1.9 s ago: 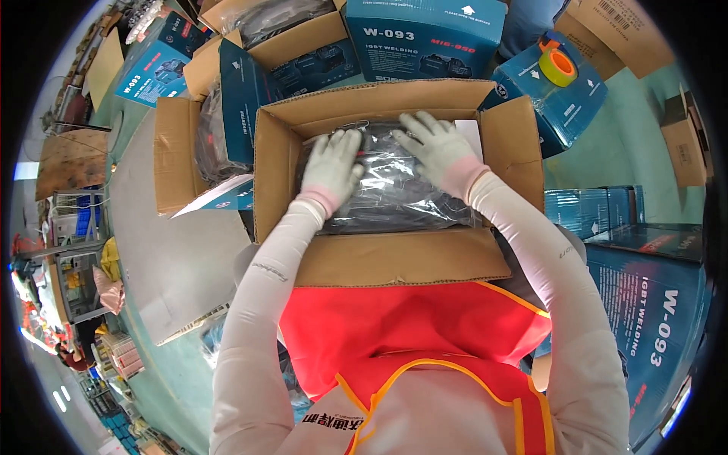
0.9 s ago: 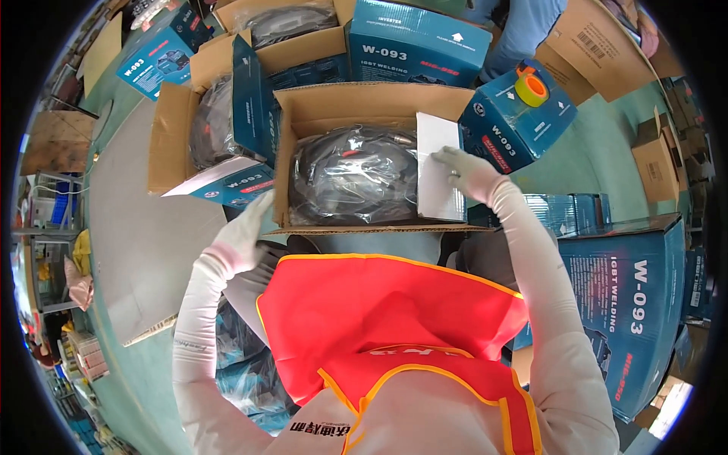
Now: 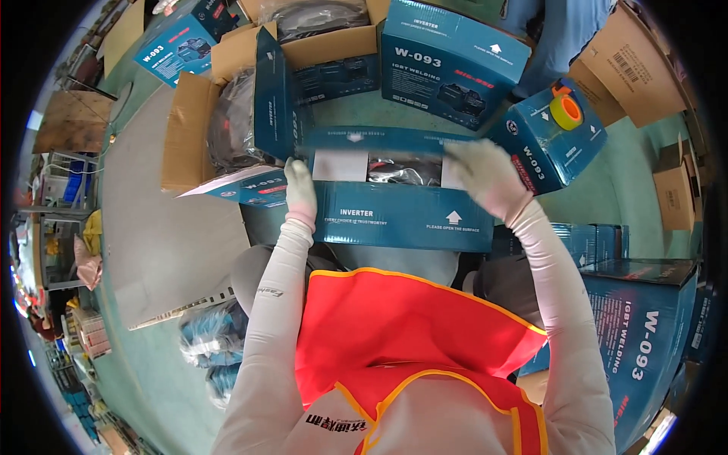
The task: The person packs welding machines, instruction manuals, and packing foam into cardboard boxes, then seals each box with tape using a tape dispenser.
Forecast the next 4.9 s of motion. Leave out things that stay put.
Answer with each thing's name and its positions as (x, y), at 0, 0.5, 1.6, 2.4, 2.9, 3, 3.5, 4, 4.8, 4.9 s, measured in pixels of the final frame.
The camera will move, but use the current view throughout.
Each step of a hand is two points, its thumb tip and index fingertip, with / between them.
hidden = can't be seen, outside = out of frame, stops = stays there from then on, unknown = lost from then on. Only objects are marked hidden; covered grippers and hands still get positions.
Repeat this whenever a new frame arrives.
teal W-093 welder box: (392, 185) (395, 185) (411, 193) (415, 201) (412, 205) (409, 207) (409, 200) (400, 207) (404, 208) (408, 207)
orange and blue tape dispenser: (565, 108) (565, 108) (565, 108) (565, 108) (568, 107) (558, 116) (513, 150) (509, 167) (520, 176) (521, 176)
left hand: (301, 156)/(298, 155) (314, 157)/(306, 169) (310, 165)/(333, 165) (407, 192)/(397, 161) (400, 200)/(394, 165) (399, 201)/(392, 166) (393, 193)/(387, 169) (309, 188)/(312, 194) (451, 157)/(434, 146) (453, 157)/(434, 147)
right hand: (454, 179)/(453, 152) (427, 198)/(436, 162) (493, 164)/(503, 167) (519, 153)/(520, 158) (575, 105)/(584, 99) (564, 120)/(569, 114) (515, 170)/(514, 163) (498, 181)/(501, 177) (514, 183)/(523, 182) (517, 182)/(524, 180)

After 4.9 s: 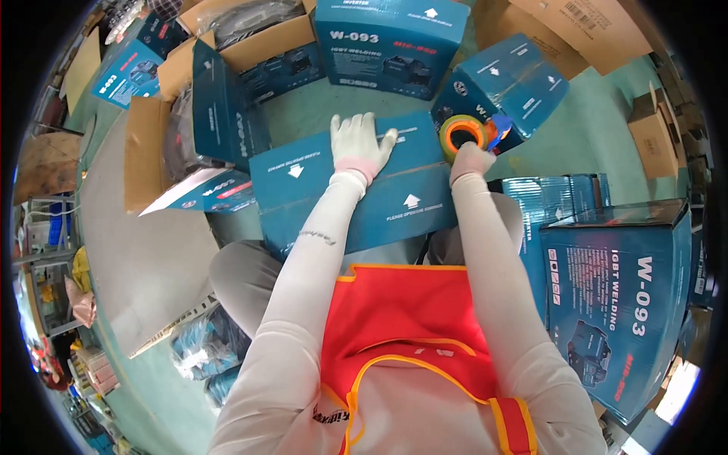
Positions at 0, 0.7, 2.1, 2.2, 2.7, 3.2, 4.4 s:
orange and blue tape dispenser: (471, 135) (388, 153) (382, 160) (381, 161) (368, 167) (354, 176) (345, 183)
left hand: (391, 129)/(371, 123) (316, 139)/(318, 121) (273, 150)/(256, 141) (297, 135)/(288, 121) (299, 161)/(304, 157) (228, 210)/(235, 215) (238, 198)/(238, 188)
right hand: (470, 144)/(478, 141) (409, 160)/(406, 129) (408, 168)/(396, 133) (405, 167)/(395, 135) (399, 173)/(382, 138) (389, 175)/(362, 146) (385, 173)/(363, 153)

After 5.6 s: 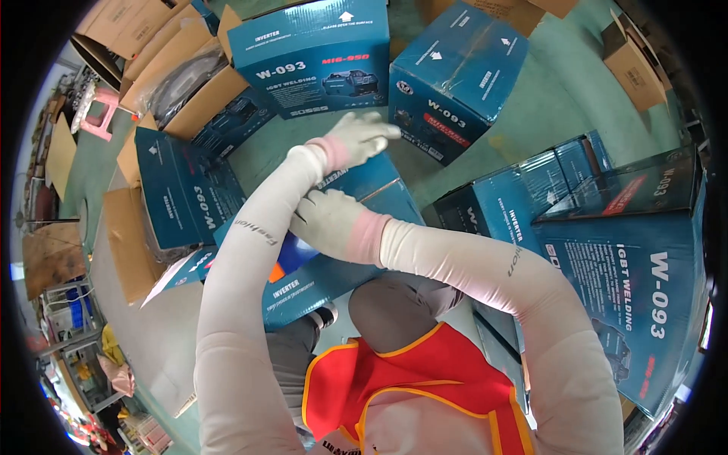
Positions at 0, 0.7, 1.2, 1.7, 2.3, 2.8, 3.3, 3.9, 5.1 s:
teal W-093 welder box: (324, 245) (326, 231) (323, 229) (318, 226) (331, 220) (339, 225) (318, 233) (315, 221) (325, 220)
orange and blue tape dispenser: (289, 255) (470, 147) (462, 127) (453, 106) (435, 144) (448, 150) (425, 179) (451, 193) (543, 310)
left hand: (378, 134)/(391, 128) (398, 141)/(403, 144) (445, 205)/(438, 190) (479, 254)/(474, 246) (225, 253)/(253, 240) (257, 260)/(272, 256) (235, 281)/(244, 274) (401, 201)/(400, 162) (246, 261)/(245, 259)
right hand: (309, 227)/(298, 214) (484, 134)/(461, 135) (429, 171)/(431, 167) (459, 104)/(469, 75) (433, 151)/(420, 144) (443, 159)/(429, 155) (428, 180)/(421, 176) (465, 195)/(474, 161) (381, 164)/(399, 155)

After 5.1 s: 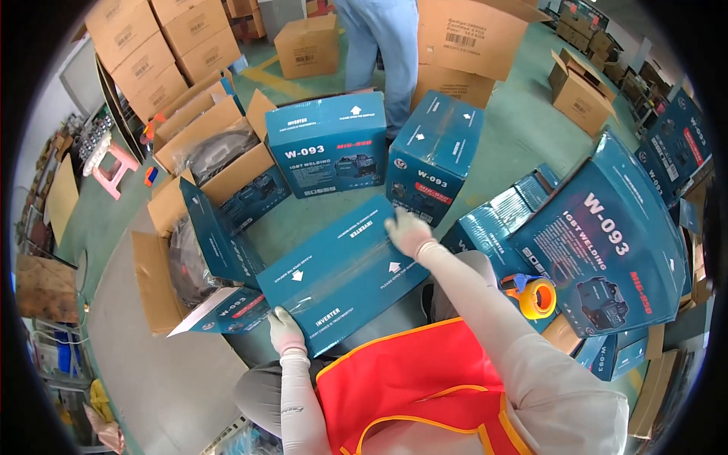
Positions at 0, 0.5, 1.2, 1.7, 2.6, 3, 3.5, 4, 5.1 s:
teal W-093 welder box: (344, 273) (322, 307) (330, 288) (360, 159) (456, 86) (468, 97) stops
teal W-093 welder box: (328, 142) (328, 142) (328, 142) (328, 142) (328, 142) (328, 142) (330, 139) (329, 140) (333, 265)
left hand: (277, 307)/(272, 310) (241, 343)/(242, 351) (252, 337)/(271, 344) (309, 277)/(328, 264) (362, 235)/(367, 224) (347, 265)/(335, 247) (331, 257)/(319, 241) (322, 258)/(315, 245) (273, 279)/(271, 262)
right hand: (387, 219)/(398, 213) (376, 202)/(378, 205) (384, 213)/(395, 229) (450, 34)/(453, 35) (479, 91)/(457, 74) (392, 175)/(390, 161) (306, 130)/(304, 106) (308, 144)/(311, 145) (303, 305)/(299, 297)

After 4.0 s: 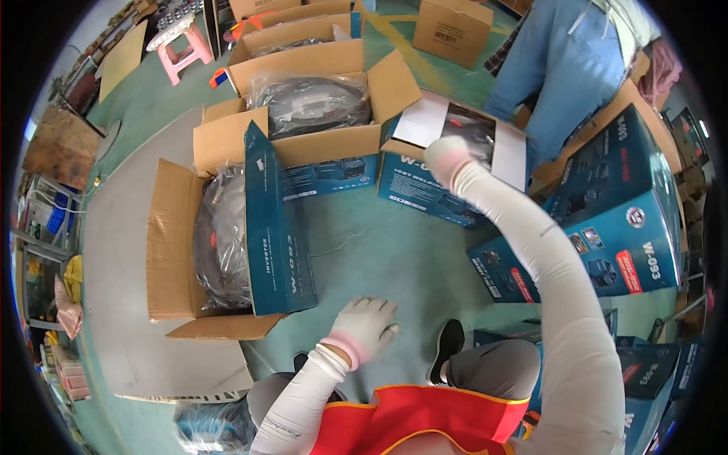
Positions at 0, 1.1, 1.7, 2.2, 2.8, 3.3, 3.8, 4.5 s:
teal W-093 welder box: (453, 163) (393, 316) (382, 299) (383, 305) (384, 302) (374, 287) (381, 305) (380, 307)
left hand: (396, 328)/(394, 304) (326, 317)/(331, 293) (301, 309)/(285, 306) (301, 308)/(296, 300) (291, 292)/(286, 294) (290, 292)/(279, 291) (297, 310)/(285, 302) (292, 311)/(281, 303)
right hand: (436, 163)/(438, 164) (351, 368)/(350, 357) (467, 275)/(474, 254) (465, 270)/(468, 251) (471, 320)/(484, 301) (577, 349)/(558, 355) (491, 266)/(499, 254) (448, 245)/(443, 233)

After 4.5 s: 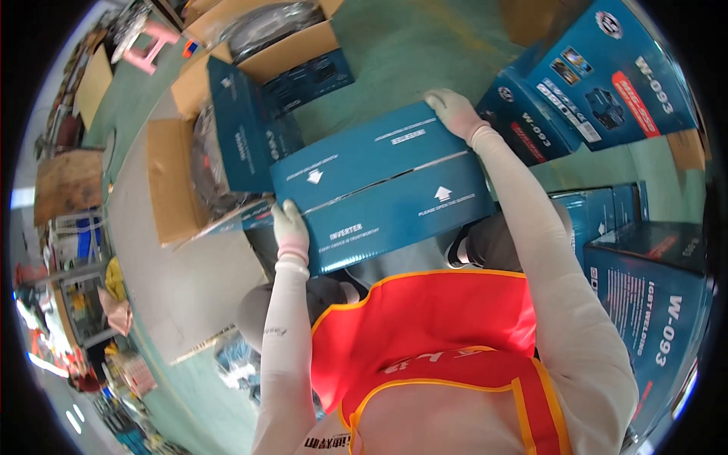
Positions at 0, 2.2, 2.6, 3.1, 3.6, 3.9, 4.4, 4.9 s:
orange and blue tape dispenser: hidden (578, 185) (499, 105) (467, 104) (493, 103) (397, 94) (387, 110) (487, 117)
teal W-093 welder box: (381, 185) (383, 180) (385, 177) (391, 177) (406, 173) (375, 189) (383, 192) (386, 183)
left hand: (287, 199)/(280, 199) (291, 196)/(287, 184) (320, 190)/(315, 175) (435, 119)/(418, 97) (448, 191)/(443, 139) (418, 180)/(421, 162) (344, 149)/(321, 140) (344, 152)/(317, 143)
right hand: (428, 103)/(423, 95) (579, 194)/(585, 169) (502, 111)/(512, 110) (477, 107)/(483, 107) (500, 102)/(501, 98) (401, 95)/(397, 84) (391, 106)/(390, 93) (499, 108)/(505, 109)

